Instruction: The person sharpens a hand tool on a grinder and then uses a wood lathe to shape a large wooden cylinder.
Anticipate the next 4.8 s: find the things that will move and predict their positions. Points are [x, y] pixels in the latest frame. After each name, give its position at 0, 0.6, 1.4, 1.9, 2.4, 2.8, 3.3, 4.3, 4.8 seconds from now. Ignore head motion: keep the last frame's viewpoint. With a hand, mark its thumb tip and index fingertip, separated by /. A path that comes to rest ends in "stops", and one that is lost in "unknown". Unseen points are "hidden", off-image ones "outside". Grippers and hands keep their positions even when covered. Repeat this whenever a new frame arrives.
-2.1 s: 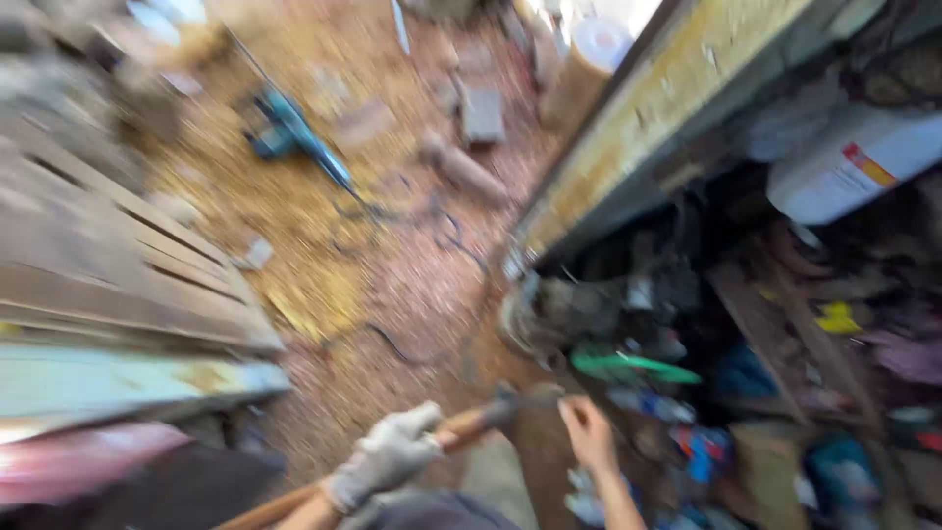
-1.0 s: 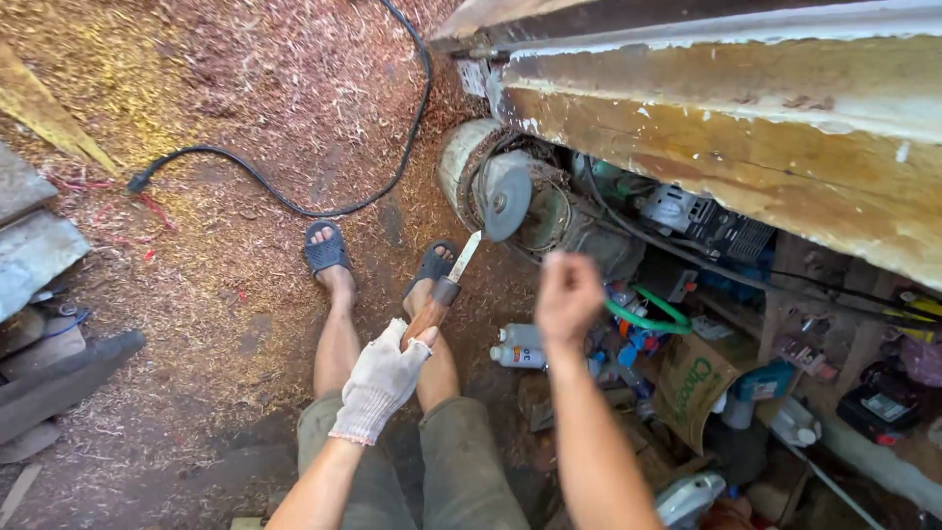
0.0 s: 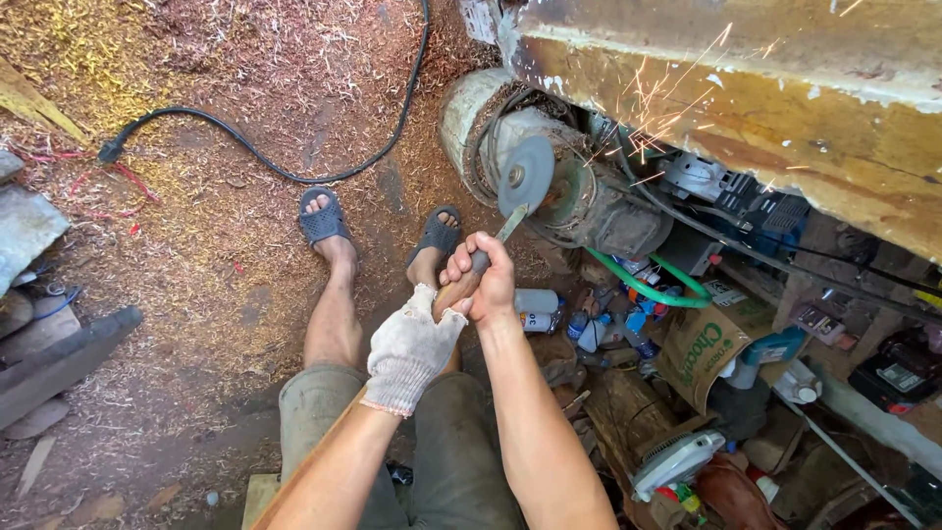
pointed chisel with long wooden handle: [419, 333] [401, 354] [393, 356] [395, 357] [395, 352] [395, 352] [391, 356] [322, 411] [199, 437]
left hand: [467, 306]/[431, 302] [464, 310]/[433, 301] [459, 313]/[430, 305] [460, 312]/[430, 307] [459, 308]/[429, 304] [458, 311]/[428, 304] [455, 314]/[425, 310] [279, 444]/[306, 425] outside/[181, 423]
right hand: [482, 235]/[475, 250] [482, 238]/[474, 252] [479, 243]/[471, 257] [478, 246]/[471, 260] [476, 240]/[468, 254] [476, 241]/[468, 255] [474, 247]/[467, 260] [299, 445]/[326, 359] [363, 414]/[388, 355]

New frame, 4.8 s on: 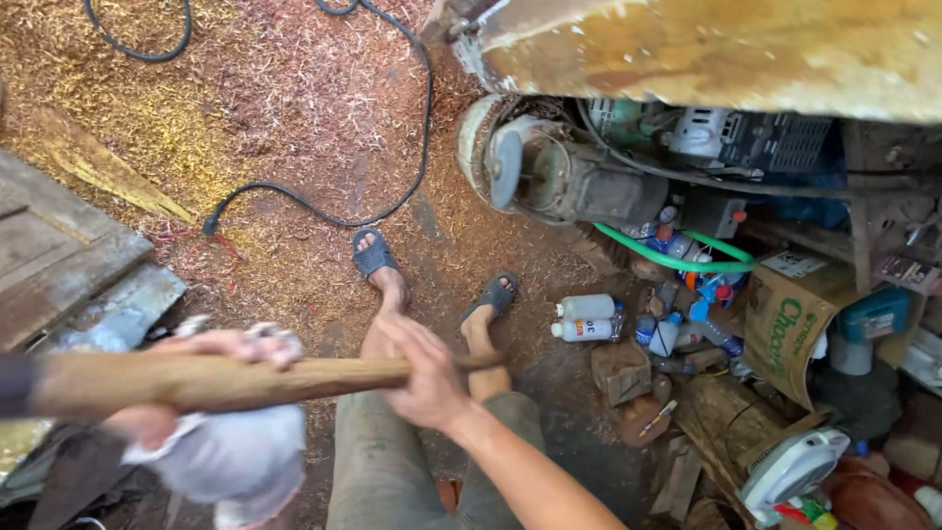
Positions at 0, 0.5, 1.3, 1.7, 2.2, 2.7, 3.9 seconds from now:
pointed chisel with long wooden handle: [221, 383] [544, 367] [519, 343] [519, 341] [522, 342] [519, 341] [543, 380]
left hand: [137, 440]/[198, 360] [540, 261]/[533, 260] [506, 229]/[513, 213] [504, 231]/[509, 215] [509, 232]/[514, 215] [504, 231]/[506, 223] [558, 351]/[554, 354]
right hand: [372, 385]/[387, 330] [560, 459]/[551, 470] [532, 418]/[525, 433] [534, 417]/[527, 433] [538, 419]/[531, 437] [538, 418]/[530, 434] [609, 246]/[617, 231]

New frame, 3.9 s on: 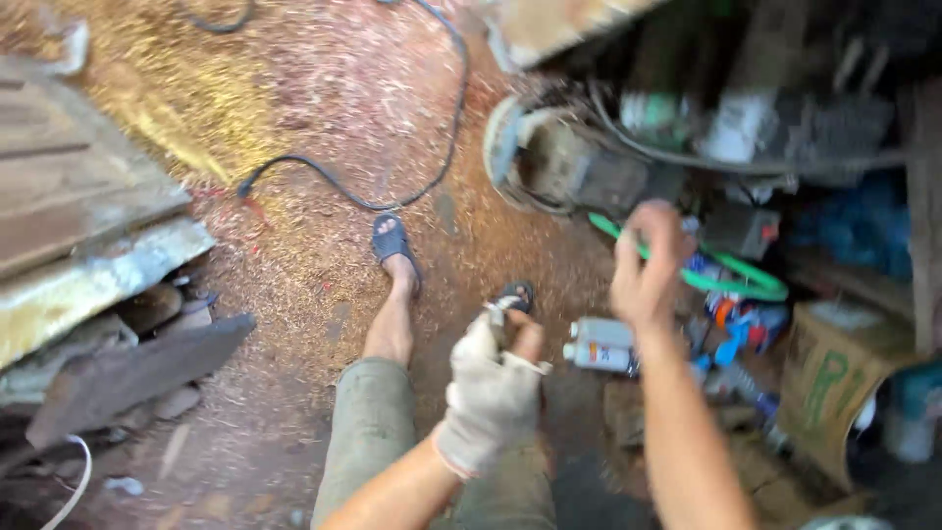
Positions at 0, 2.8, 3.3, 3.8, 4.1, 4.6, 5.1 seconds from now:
pointed chisel with long wooden handle: [508, 353] outside outside outside outside outside outside
left hand: [529, 324]/[525, 328] outside outside outside outside outside outside
right hand: [618, 237]/[629, 223] outside unknown

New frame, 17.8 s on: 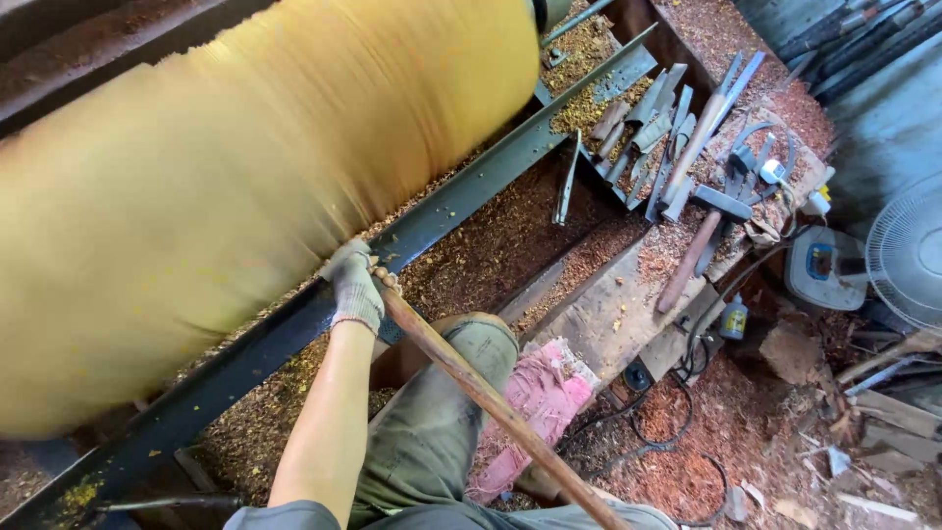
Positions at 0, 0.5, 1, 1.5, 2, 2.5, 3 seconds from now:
wide-bladed turning tool with long wooden handle: [478, 390] [532, 364] [711, 271] [703, 147] stops
left hand: [366, 251]/[373, 262] [466, 223]/[472, 230] [541, 217]/[535, 212] [531, 231]/[537, 233] [528, 229]/[525, 227] [545, 207]/[542, 214] [566, 195]/[557, 197]

